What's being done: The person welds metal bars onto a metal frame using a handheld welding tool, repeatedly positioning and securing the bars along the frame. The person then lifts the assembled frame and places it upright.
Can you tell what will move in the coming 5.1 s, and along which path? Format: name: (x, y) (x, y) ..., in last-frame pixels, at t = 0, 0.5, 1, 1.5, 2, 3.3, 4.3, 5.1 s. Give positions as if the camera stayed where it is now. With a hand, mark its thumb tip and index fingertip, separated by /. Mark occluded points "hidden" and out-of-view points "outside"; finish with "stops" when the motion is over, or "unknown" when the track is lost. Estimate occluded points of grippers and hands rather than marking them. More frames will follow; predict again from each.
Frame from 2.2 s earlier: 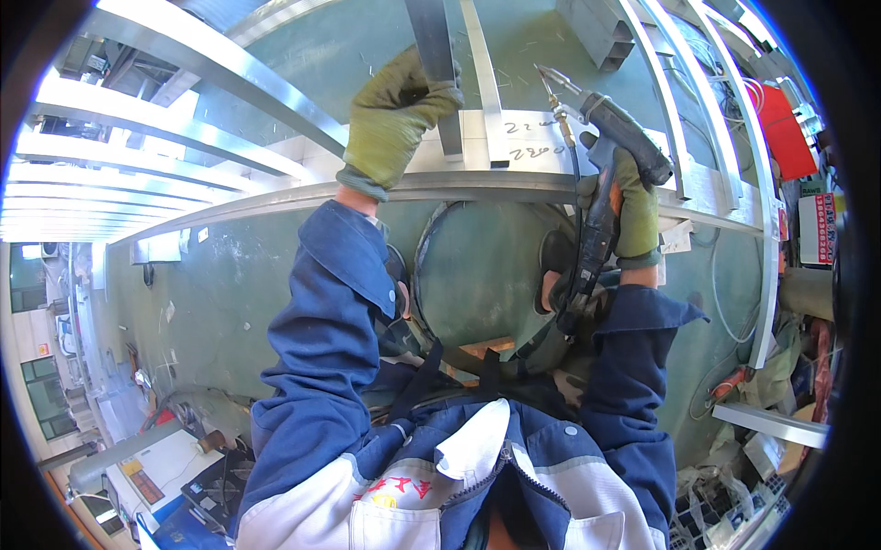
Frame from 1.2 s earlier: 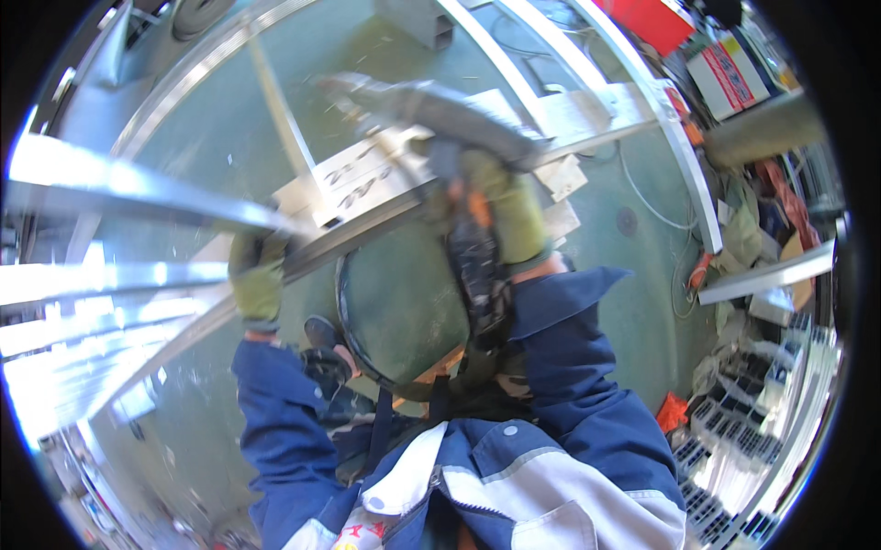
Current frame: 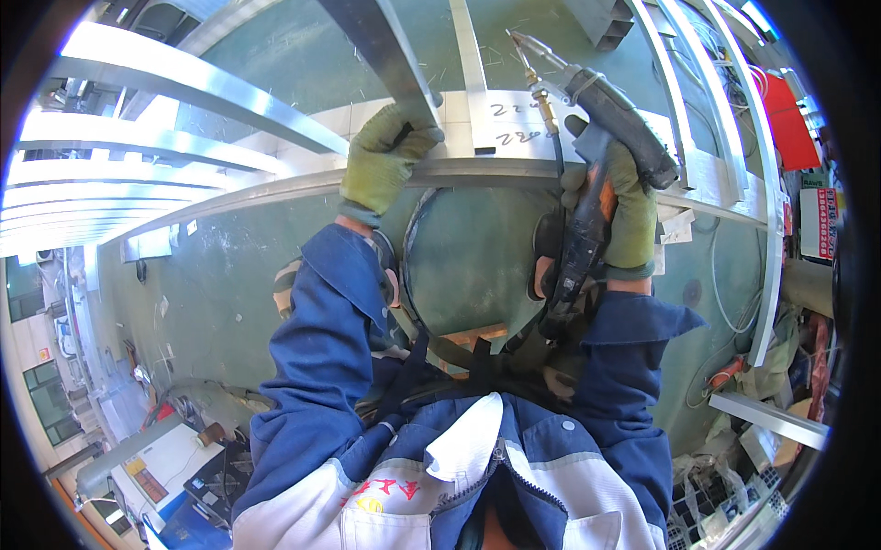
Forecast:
handheld welding gun: (606, 131) (604, 131) (605, 132) (607, 132) (560, 137) (543, 139) hidden (593, 191)
long square metal bar: (383, 48) (400, 66) (410, 68) (415, 70) (412, 60) (428, 61) (416, 35) (408, 25)
right hand: (620, 143)/(583, 138) (620, 144)/(589, 146) (619, 145)/(592, 147) (617, 144)/(592, 150) (546, 153)/(535, 139) (515, 152)/(514, 139) (841, 284)/(833, 297) (601, 208)/(565, 202)

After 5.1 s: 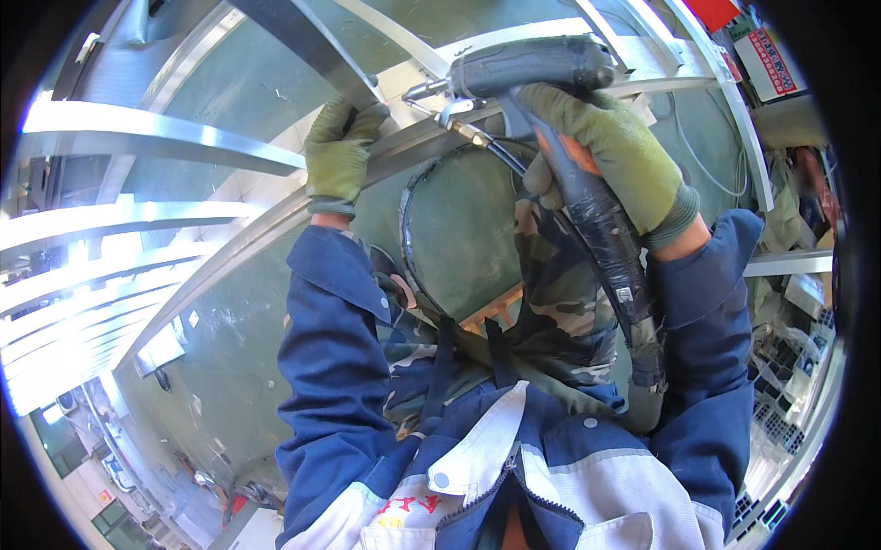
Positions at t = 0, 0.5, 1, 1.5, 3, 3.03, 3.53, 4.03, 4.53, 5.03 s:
handheld welding gun: (530, 89) (522, 86) (526, 85) (527, 83) (510, 83) (511, 83) (508, 83) (501, 86) stops
long square metal bar: (310, 39) (291, 25) (303, 43) (302, 45) (277, 23) (279, 23) (282, 20) (281, 25) (281, 23) (286, 33)
right hand: (543, 96)/(513, 115) (534, 97)/(501, 117) (545, 94)/(513, 105) (537, 92)/(507, 107) (523, 137)/(485, 103) (522, 138)/(485, 104) (508, 127)/(482, 108) (500, 126)/(476, 123) (492, 117)/(484, 142) (491, 130)/(481, 139)

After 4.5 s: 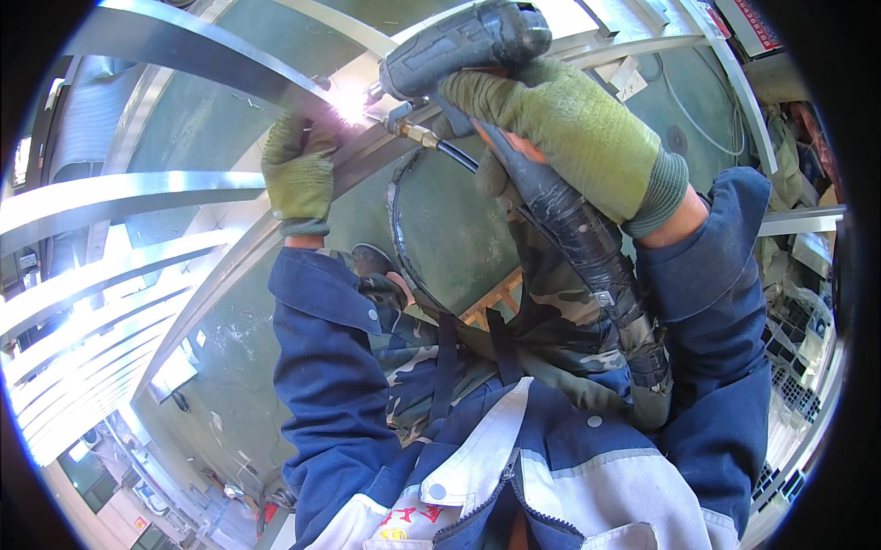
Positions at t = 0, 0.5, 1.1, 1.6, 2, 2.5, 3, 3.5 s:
handheld welding gun: (461, 69) (459, 71) (465, 82) (471, 87) (503, 73) (647, 43) (470, 85) (291, 185)
long square metal bar: (204, 48) (214, 56) (244, 61) (238, 59) (241, 62) outside stops
left hand: (332, 117)/(317, 92) (332, 119)/(319, 95) (337, 119)/(319, 104) (336, 114)/(321, 94) (343, 111)/(333, 97) (401, 173)/(376, 149) (553, 281)/(543, 263) (552, 289)/(558, 273)
right hand: (458, 106)/(456, 134) (459, 121)/(453, 131) (466, 121)/(454, 128) (467, 119)/(454, 123) (532, 121)/(490, 105) (703, 89)/(646, 68) (546, 225)/(518, 132) (300, 237)/(331, 185)

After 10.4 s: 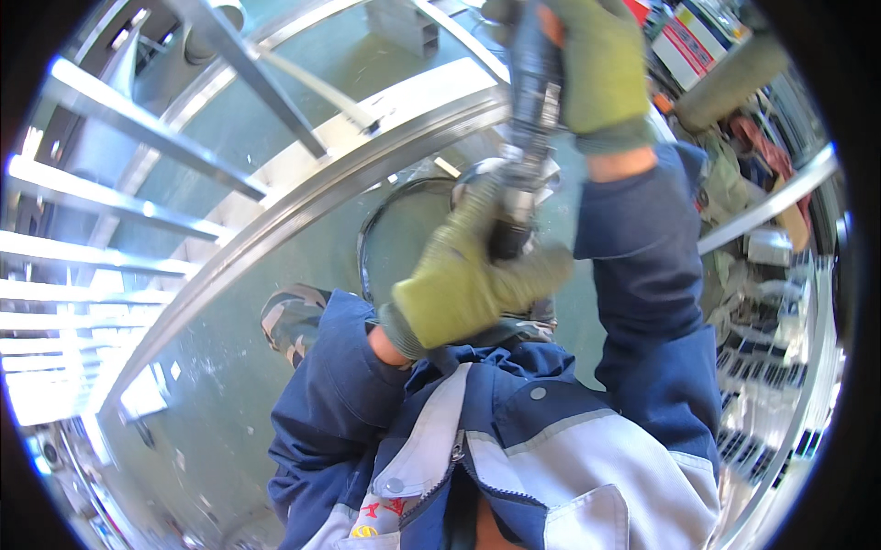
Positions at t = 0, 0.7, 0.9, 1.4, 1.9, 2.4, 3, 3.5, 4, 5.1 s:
handheld welding gun: (534, 55) outside (278, 3) outside hidden hidden outside hidden (610, 59) (533, 76)
black wrapped welding cable: (406, 190) (494, 220) (484, 217) (511, 226) (612, 235) (651, 270) (617, 244) (617, 244) (617, 244) hidden
left hand: (525, 238)/(531, 202) (440, 239)/(416, 194) (431, 250)/(400, 221) (372, 291)/(357, 229) (152, 365)/(180, 201) (83, 185)/outside (638, 33)/(631, 20) (601, 21)/(648, 13) (639, 234)/(632, 207) (432, 142)/(397, 123)
right hand: outside (529, 243)/(532, 246) (514, 257)/(517, 256) (548, 267)/(546, 259) (628, 315)/(633, 306) (667, 382)/(671, 380) (687, 278)/(704, 272) (573, 179)/(561, 110) (626, 262)/(631, 163) (546, 77)/(533, 88)

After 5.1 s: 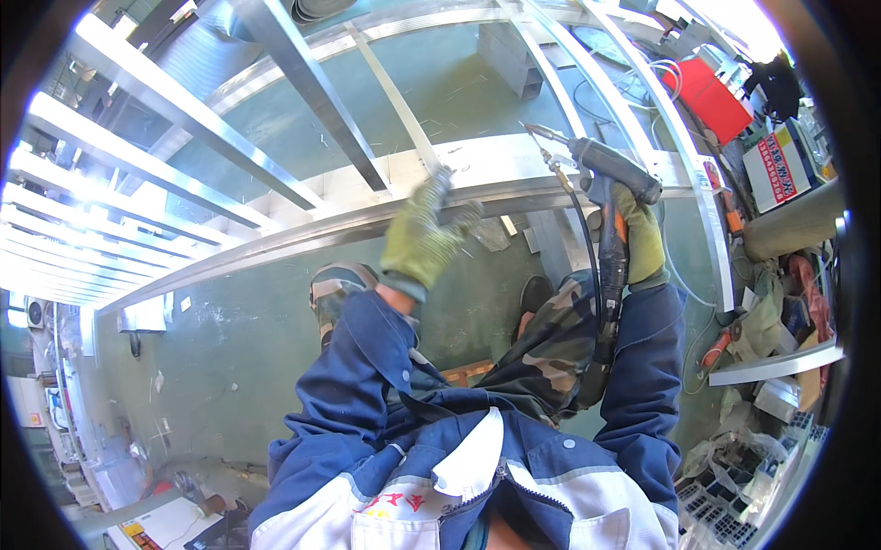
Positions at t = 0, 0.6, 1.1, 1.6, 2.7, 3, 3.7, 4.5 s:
handheld welding gun: (610, 179) (597, 188) (595, 189) (596, 192) stops
thin square metal bar: (396, 99) (396, 99) (396, 99) (396, 99) (396, 99) (396, 99) (396, 99) (392, 118)
left hand: (482, 218)/(455, 182) (436, 190)/(439, 168) (424, 168)/(423, 164) (438, 185)/(433, 175) (441, 191)/(435, 174) (440, 182)/(438, 172) (463, 212)/(458, 215) (401, 137)/(384, 128)
right hand: (623, 186)/(605, 191) (612, 197)/(593, 199) (611, 199)/(594, 201) (611, 198)/(595, 193) (610, 200)/(597, 203) (611, 199)/(597, 200) (608, 200)/(594, 201) (612, 206)/(589, 207)

